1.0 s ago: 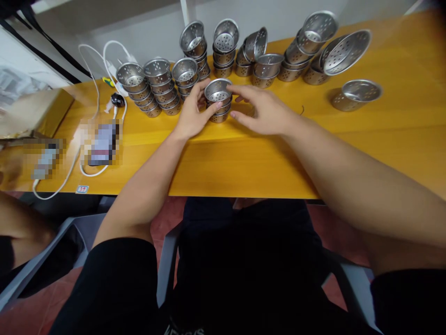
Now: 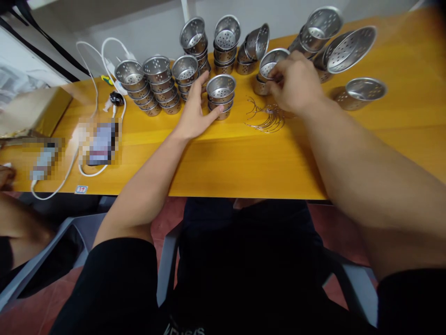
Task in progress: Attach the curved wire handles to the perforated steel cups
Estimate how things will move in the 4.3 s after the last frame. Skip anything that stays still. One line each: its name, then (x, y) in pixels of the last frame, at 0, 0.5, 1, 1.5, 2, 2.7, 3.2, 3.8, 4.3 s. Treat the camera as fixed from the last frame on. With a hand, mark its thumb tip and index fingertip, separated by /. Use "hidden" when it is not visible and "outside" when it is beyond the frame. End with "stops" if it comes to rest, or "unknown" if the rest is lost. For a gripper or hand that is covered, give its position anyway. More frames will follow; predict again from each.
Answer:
perforated steel cup: (272, 65) (266, 40) (227, 87) (226, 88) (225, 86) (224, 83) (209, 70) (219, 79) (220, 79)
left hand: (222, 111)/(212, 70) (227, 111)/(216, 62) (231, 111)/(231, 65) (225, 109)/(234, 67) (226, 109)/(230, 65) (226, 107)/(227, 63) (225, 90)/(222, 55) (228, 89)/(222, 63) (227, 90)/(221, 68)
right hand: (268, 87)/(263, 83) (258, 68)/(260, 75) (222, 119)/(224, 108) (227, 101)/(223, 98) (226, 100)/(238, 101) (224, 103)/(239, 103) (242, 119)/(251, 114) (225, 114)/(219, 70) (223, 117)/(218, 68)

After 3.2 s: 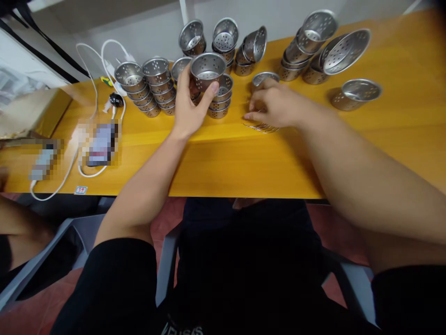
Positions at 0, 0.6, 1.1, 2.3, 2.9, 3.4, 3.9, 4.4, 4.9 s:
short stack of perforated steel cups: (219, 109) (219, 109) (220, 110) (226, 97) stops
perforated steel cup: (208, 72) (218, 80) (219, 81) (226, 68) stops
perforated steel cup: (264, 81) (264, 81) (264, 81) (265, 85) (227, 98) (226, 104) (224, 105) (219, 106) (207, 92)
left hand: (224, 91)/(221, 57) (227, 90)/(221, 64) (226, 91)/(220, 70) (219, 110)/(219, 109) (234, 101)/(229, 90) (231, 117)/(228, 92) (232, 120)/(226, 93) (233, 118)/(220, 96) (225, 104)/(213, 64)
right hand: (241, 119)/(250, 114) (224, 114)/(218, 72) (222, 117)/(217, 69) (263, 95)/(262, 92) (218, 123)/(228, 114) (230, 126)/(232, 120) (223, 124)/(230, 124) (224, 118)/(229, 118) (237, 114)/(249, 114)

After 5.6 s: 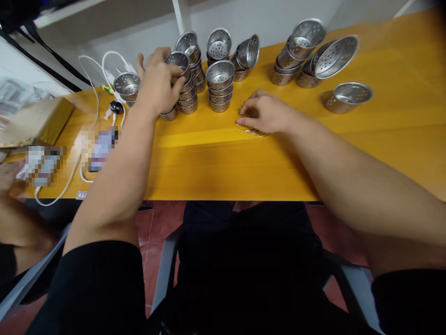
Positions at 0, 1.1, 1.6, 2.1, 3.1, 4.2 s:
perforated steel cup: (177, 64) hidden (179, 74) stops
perforated steel cup: (348, 97) (348, 97) (348, 97) (324, 78) (218, 108) (223, 107)
left hand: (179, 92)/(184, 82) (209, 86)/(214, 73) (220, 115)/(218, 119) (226, 119)/(221, 122) (232, 101)/(224, 97) (234, 107)/(222, 100)
right hand: (233, 124)/(242, 120) (236, 122)/(238, 116) (304, 81)/(327, 75) (306, 100)/(304, 87) (220, 121)/(221, 120) (245, 120)/(239, 99)

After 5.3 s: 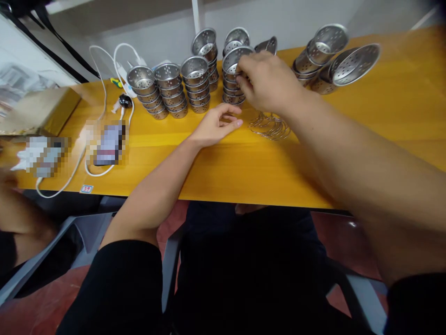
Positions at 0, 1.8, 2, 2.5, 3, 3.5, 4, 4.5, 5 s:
perforated steel cup: (236, 64) (224, 62) stops
bunch of curved wire handles: (270, 127) (270, 127) (269, 125) (266, 118) (268, 119) (270, 117) (274, 120) (269, 122) (274, 127)
left hand: (239, 125)/(240, 115) (239, 129)/(239, 122) (240, 130)/(239, 122) (240, 131)/(241, 129) (240, 130)/(239, 128) (240, 123)/(238, 125) (231, 118)/(230, 117) stops
right hand: (236, 83)/(240, 83) (258, 76)/(261, 72) (259, 114)/(262, 113) (263, 125)/(257, 122) (263, 121)/(259, 122) (263, 121)/(260, 122) (255, 128)/(247, 120) (256, 124)/(251, 121) (258, 128)/(257, 133)

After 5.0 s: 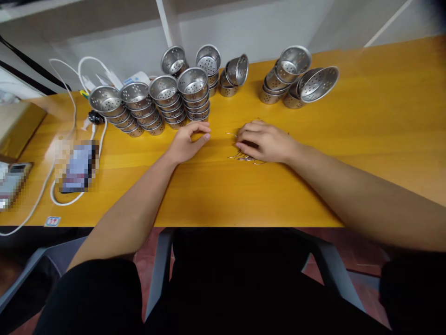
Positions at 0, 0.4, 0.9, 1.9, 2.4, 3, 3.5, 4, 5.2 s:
perforated steel cup: (238, 70) (238, 70) (237, 67) (249, 107) (215, 138) (220, 134) (219, 137) (209, 120) (226, 119)
perforated steel cup: (229, 79) (229, 79) (227, 77) (240, 113) (207, 142) (208, 139) (208, 141) (217, 141) (216, 129)
perforated steel cup: (226, 90) (226, 90) (225, 88) (235, 122) hidden hidden hidden (216, 154) (216, 154)
left hand: (209, 137)/(210, 134) (209, 136)/(209, 132) (208, 135)/(208, 132) (211, 138)/(212, 131) (226, 162)/(224, 122) (226, 159)/(222, 114) (226, 160)/(225, 114) (210, 131)/(209, 105) (227, 146)/(214, 108)
right hand: (236, 145)/(236, 148) (239, 137)/(235, 136) (230, 100)/(228, 94) (241, 125)/(242, 125) (223, 157)/(217, 153) (230, 149)/(230, 140) (228, 156)/(235, 144) (239, 153)/(242, 141) (234, 122)/(229, 107)

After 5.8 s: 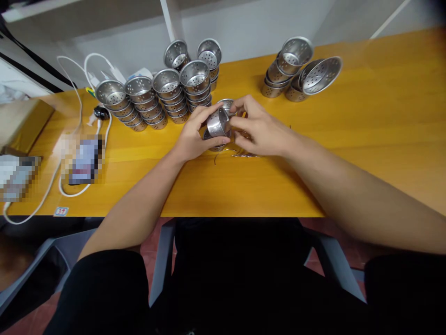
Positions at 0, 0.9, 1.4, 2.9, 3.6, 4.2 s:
perforated steel cup: (218, 123) (222, 122) (213, 117) (236, 96) (229, 105) (229, 103)
perforated steel cup: (217, 145) (217, 145) (217, 145) (218, 136) (218, 136) (215, 127)
left hand: (226, 148)/(223, 106) (227, 147)/(223, 107) (218, 139)/(211, 105) (224, 152)/(219, 111) (227, 152)/(218, 111) (222, 147)/(216, 115)
right hand: (225, 140)/(222, 135) (224, 140)/(225, 134) (233, 134)/(237, 126) (235, 112)/(230, 114) (233, 119)/(223, 103) (231, 142)/(224, 141)

